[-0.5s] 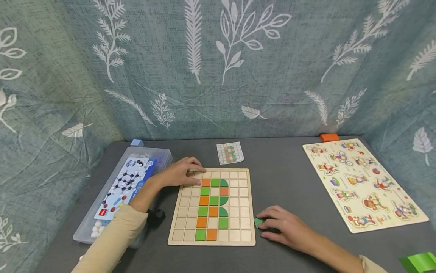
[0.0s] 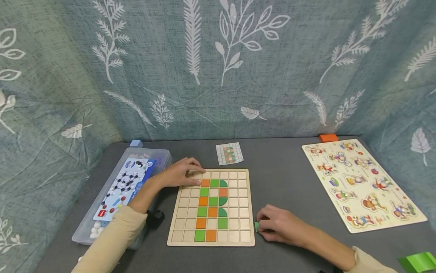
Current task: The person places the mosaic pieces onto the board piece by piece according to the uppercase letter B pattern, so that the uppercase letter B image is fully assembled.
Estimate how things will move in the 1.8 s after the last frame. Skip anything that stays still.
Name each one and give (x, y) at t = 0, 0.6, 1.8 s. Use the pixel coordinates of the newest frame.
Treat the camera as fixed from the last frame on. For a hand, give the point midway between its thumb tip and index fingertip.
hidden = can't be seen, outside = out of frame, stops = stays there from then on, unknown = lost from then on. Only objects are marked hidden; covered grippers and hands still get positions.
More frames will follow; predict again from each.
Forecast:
green quarter-circle mosaic tile: (257, 227) (257, 231) (223, 236)
right hand: (250, 229) (250, 226) (219, 237)

